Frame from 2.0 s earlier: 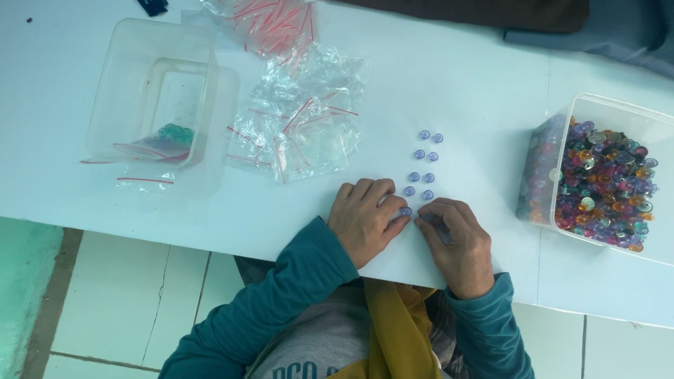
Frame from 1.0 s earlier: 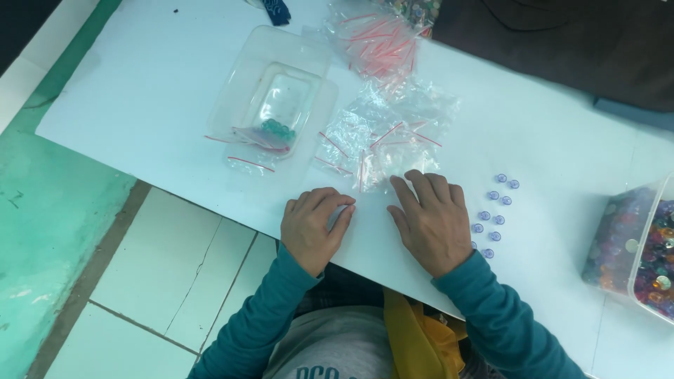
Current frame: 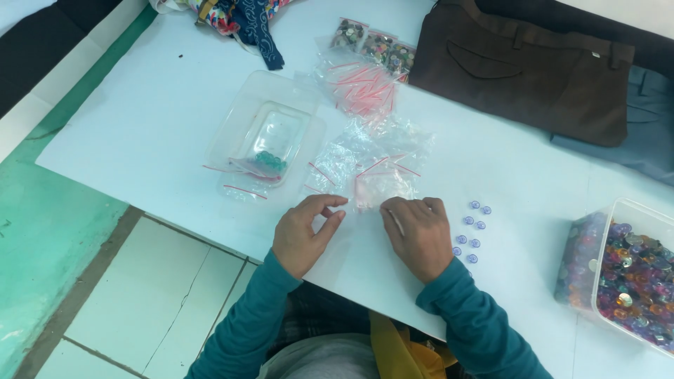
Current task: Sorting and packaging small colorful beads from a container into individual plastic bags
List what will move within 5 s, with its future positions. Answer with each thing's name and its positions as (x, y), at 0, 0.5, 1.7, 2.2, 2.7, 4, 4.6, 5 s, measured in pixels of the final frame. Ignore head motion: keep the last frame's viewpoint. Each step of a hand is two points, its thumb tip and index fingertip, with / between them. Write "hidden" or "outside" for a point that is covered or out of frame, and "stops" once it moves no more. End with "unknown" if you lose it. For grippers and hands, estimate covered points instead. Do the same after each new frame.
small clear zip bag with red seal: (383, 189) (461, 178) (476, 199) (482, 206) (479, 203) (480, 192) stops
translucent purple button: (474, 204) hidden hidden hidden hidden hidden (507, 193) hidden
translucent purple button: (485, 210) (485, 210) (485, 210) (485, 210) (485, 210) hidden (511, 198) (514, 202)
left hand: (342, 214)/(345, 203) (469, 177)/(475, 170) (475, 188)/(467, 195) (488, 225)/(507, 183) (485, 228)/(504, 179) (489, 214)/(502, 167) stops
right hand: (385, 210)/(383, 209) (498, 187)/(492, 186) (468, 209)/(478, 209) (486, 214)/(481, 216) (495, 213)/(490, 216) (486, 206)/(486, 201) (510, 199)/(512, 186) (510, 198)/(512, 186)

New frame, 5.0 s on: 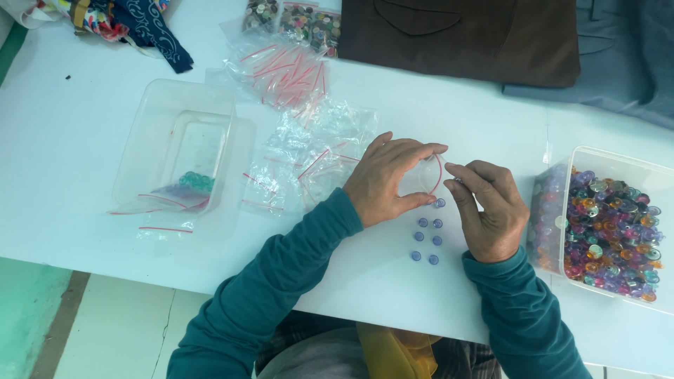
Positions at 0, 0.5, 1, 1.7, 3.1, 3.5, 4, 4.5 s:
translucent purple button: (434, 203) (434, 203) (428, 198) (444, 179) hidden hidden hidden hidden
translucent purple button: (440, 202) (440, 202) (438, 200) (452, 183) hidden hidden hidden hidden
translucent purple button: (422, 222) (422, 222) (422, 222) (422, 222) (422, 222) (418, 221) (424, 208) (450, 183)
translucent purple button: (437, 223) (437, 223) (437, 223) (437, 223) (437, 223) (428, 220) (434, 209) (458, 186)
left hand: (437, 200)/(443, 146) (436, 197)/(443, 143) (434, 190)/(436, 133) (432, 195)/(440, 141) (428, 192)/(435, 141) (429, 191)/(435, 137) (431, 195)/(439, 141) (432, 206)/(444, 157)
right hand: (453, 177)/(453, 164) (460, 177)/(464, 167) (430, 208)/(428, 189) (443, 185)/(445, 172) (439, 225)/(433, 200) (424, 228)/(415, 209) (428, 215)/(422, 201) (452, 191)/(456, 173)

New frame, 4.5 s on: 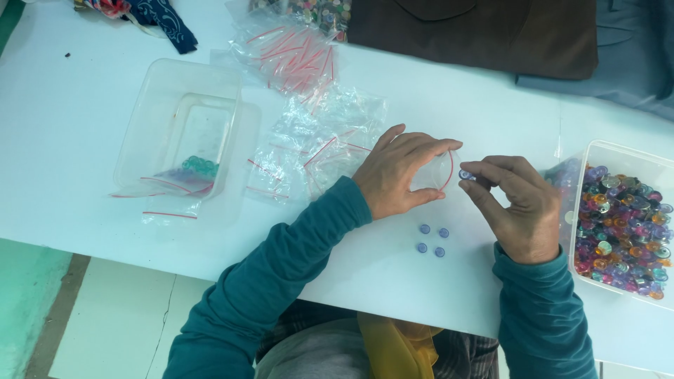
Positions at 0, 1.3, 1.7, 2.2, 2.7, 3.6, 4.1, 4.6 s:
small clear zip bag with red seal: (438, 172) (431, 159) (433, 159) (437, 170) (440, 177) (430, 178) (430, 185) (437, 174)
translucent purple button: (424, 228) (424, 228) (421, 227) (458, 193) (444, 185) hidden hidden hidden
translucent purple button: (443, 233) (443, 233) (452, 217) (464, 194) (461, 187) hidden hidden hidden
left hand: (442, 198)/(456, 147) (438, 185)/(449, 132) (440, 185)/(451, 131) (441, 195)/(454, 147) (444, 202)/(459, 152) (443, 198)/(459, 154) (431, 216)/(433, 160) (450, 202)/(453, 153)
right hand: (463, 183)/(469, 165) (438, 241)/(428, 218) (428, 235)/(419, 221) (456, 205)/(461, 185) (455, 194)/(458, 173) (453, 241)/(452, 204) (427, 262)/(421, 238) (426, 259)/(420, 245)

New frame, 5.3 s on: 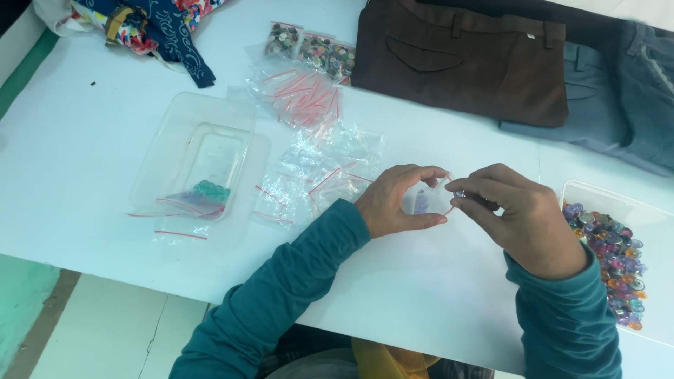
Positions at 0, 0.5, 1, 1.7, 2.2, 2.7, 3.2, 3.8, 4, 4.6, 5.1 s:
small clear zip bag with red seal: (429, 198) (431, 201) (435, 209) (465, 185) (465, 196) (458, 182) (452, 188) (459, 189) (453, 189) (456, 190) (459, 191)
left hand: (443, 223)/(447, 177) (444, 226)/(448, 179) (437, 214)/(453, 189) (438, 212)/(449, 190) (440, 223)/(438, 204) (447, 211)/(445, 190) (443, 202)/(441, 200) (445, 203)/(441, 200) (442, 208)/(437, 203) (442, 210)/(433, 206) (446, 209)/(443, 204)
right hand: (456, 204)/(452, 185) (455, 199)/(453, 179) (454, 212)/(450, 186) (482, 189)/(508, 149) (449, 205)/(448, 203) (442, 209)/(446, 207) (451, 206)/(447, 203) stops

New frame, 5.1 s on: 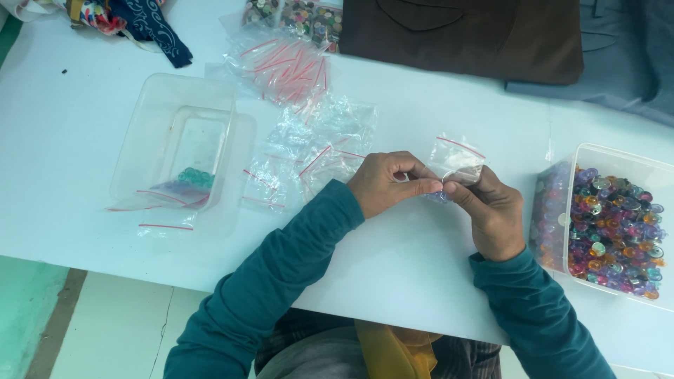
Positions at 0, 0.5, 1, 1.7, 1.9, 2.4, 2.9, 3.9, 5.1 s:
small clear zip bag with red seal: (454, 166) (456, 164) (452, 183) (460, 166) (461, 171) (460, 182) (465, 185) (453, 181) (459, 183)
left hand: (439, 187)/(437, 181) (441, 194)/(442, 182) (440, 198)/(437, 189) (441, 186)/(440, 178) (441, 189)/(439, 181) (444, 202)/(440, 196) (445, 194)/(443, 189) (447, 184)/(444, 179) (448, 186)/(439, 188)
right hand: (445, 183)/(447, 177) (447, 181)/(446, 179) (440, 191)/(446, 181) (453, 181)/(455, 176) (443, 186)/(450, 177) (432, 192)/(440, 185) (444, 187)/(452, 185) (456, 181)/(461, 181) (422, 195)/(428, 180)

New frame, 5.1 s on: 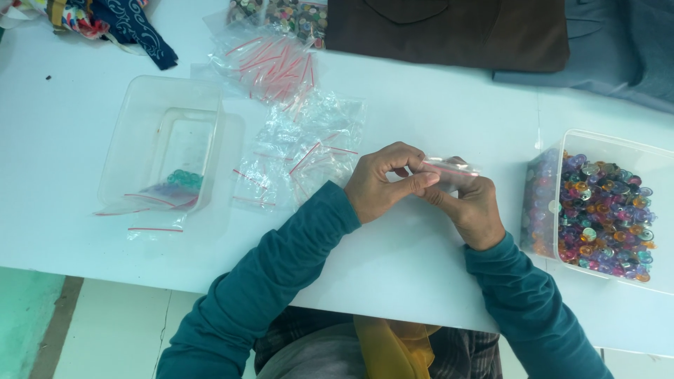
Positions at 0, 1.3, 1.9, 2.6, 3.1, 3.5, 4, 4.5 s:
small clear zip bag with red seal: (447, 175) (442, 170) (435, 178) (438, 178) (444, 182) (442, 181) (438, 175) (401, 166)
left hand: (435, 178)/(426, 181) (432, 175)/(422, 176) (431, 175)/(431, 165) (434, 181)/(435, 174) (435, 182)/(438, 175) (435, 179)/(437, 167) (430, 177)/(420, 173) (386, 174)/(371, 171)
right hand: (411, 189)/(416, 174) (449, 175)/(457, 171) (440, 178)/(445, 171) (444, 176)/(448, 173) (421, 190)/(428, 183) (411, 199)/(415, 190) (414, 192)/(416, 179) (410, 172)/(408, 161)

